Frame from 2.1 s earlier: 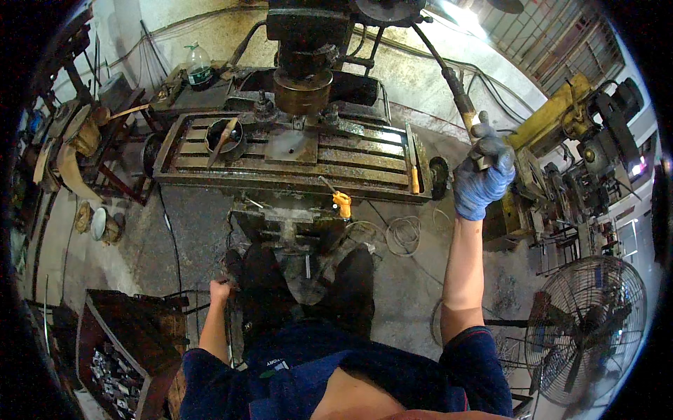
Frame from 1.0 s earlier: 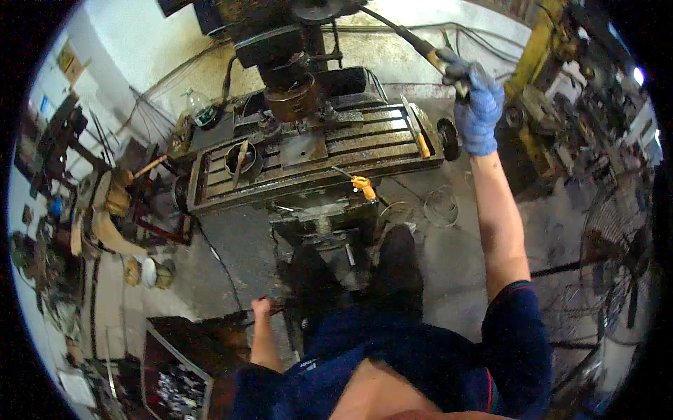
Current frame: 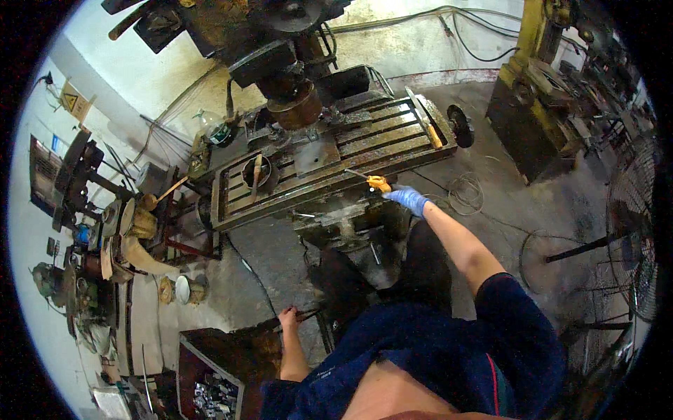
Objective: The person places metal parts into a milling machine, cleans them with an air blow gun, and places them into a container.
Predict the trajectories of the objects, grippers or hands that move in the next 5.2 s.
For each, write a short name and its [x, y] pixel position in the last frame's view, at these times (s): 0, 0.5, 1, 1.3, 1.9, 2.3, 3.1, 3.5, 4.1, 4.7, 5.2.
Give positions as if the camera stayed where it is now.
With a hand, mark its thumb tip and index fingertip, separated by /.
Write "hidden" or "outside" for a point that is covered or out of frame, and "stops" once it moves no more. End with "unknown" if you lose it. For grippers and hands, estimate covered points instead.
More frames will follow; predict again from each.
orange air blow gun: [376, 183] [378, 163] [335, 144] [354, 166] [385, 181] stops
left hand: [294, 304]/[294, 303] [298, 320]/[298, 318] [300, 317]/[300, 316] [300, 325]/[302, 325] [304, 323]/[305, 325] [314, 282]/[311, 284] [384, 260]/[385, 259] [426, 231]/[426, 232] [535, 148]/[531, 149] [610, 96]/[608, 94] unknown
right hand: [386, 194]/[389, 188] [372, 187]/[383, 162] [347, 156]/[354, 152] [370, 178]/[382, 174] [417, 222]/[424, 219] [469, 341]/[471, 339] [492, 310]/[490, 310] [515, 326]/[510, 329] [509, 354]/[504, 353] [549, 326]/[546, 325] [499, 324]/[495, 322]

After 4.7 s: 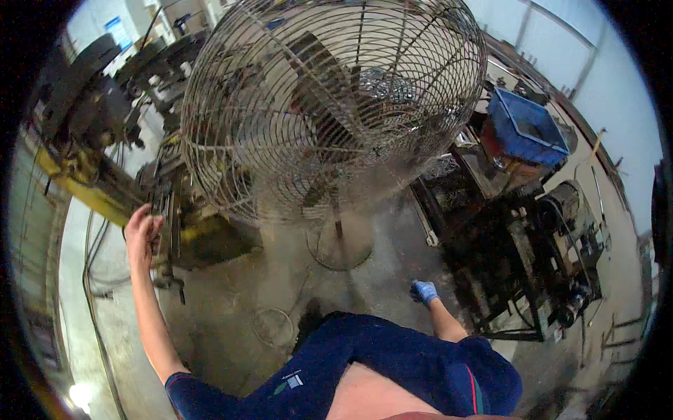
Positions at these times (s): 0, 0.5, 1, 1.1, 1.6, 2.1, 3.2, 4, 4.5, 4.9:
left hand: [152, 215]/[151, 206] [257, 72]/[261, 82] [326, 45]/[328, 54] [335, 43]/[337, 53] [297, 60]/[299, 68] [282, 75]/[284, 83] [259, 84]/[261, 90] [258, 265]/[260, 269] [355, 305]/[354, 306] [412, 360]/[414, 362]
right hand: [415, 282]/[414, 288] [405, 331]/[403, 333] [392, 350]/[391, 352] [376, 359]/[375, 359] [338, 364]/[338, 366] [306, 374]/[310, 373] [314, 377]/[309, 377] [349, 377]/[346, 376] [334, 407]/[331, 403] [326, 416]/[323, 411]

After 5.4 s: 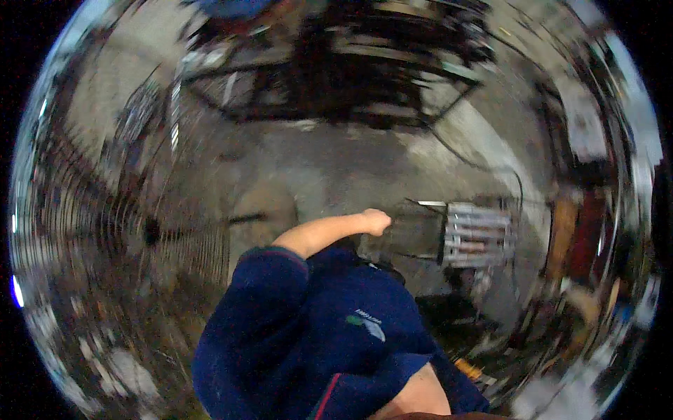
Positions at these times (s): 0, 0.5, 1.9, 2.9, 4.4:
orange air blow gun: [469, 370] [469, 370] [464, 359] [510, 349] [500, 380]
left hand: [375, 232]/[376, 228] [342, 219]/[337, 220] [492, 260]/[489, 259] [516, 336]/[509, 337] [582, 281]/[581, 286]
right hand: [420, 327]/[415, 326] [359, 348]/[353, 345] [455, 345]/[450, 349] [506, 336]/[492, 351] [498, 374]/[486, 379]

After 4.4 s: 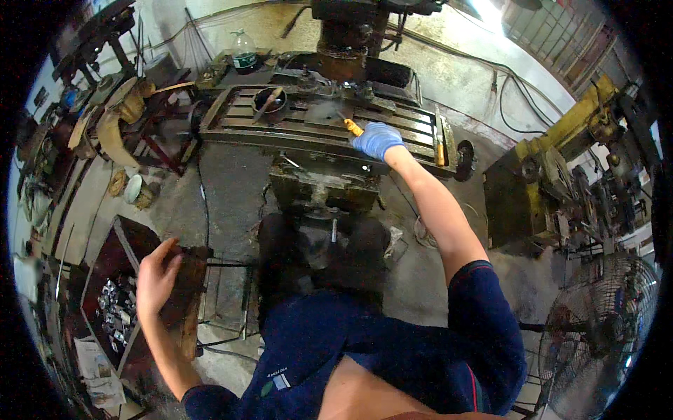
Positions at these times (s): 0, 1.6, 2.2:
orange air blow gun: [352, 127] [377, 168] [377, 168]
left hand: [177, 255]/[174, 239] [120, 286]/[115, 271] [135, 282]/[132, 273]
right hand: [357, 142]/[370, 141] [388, 198]/[391, 203] [389, 218]/[393, 218]

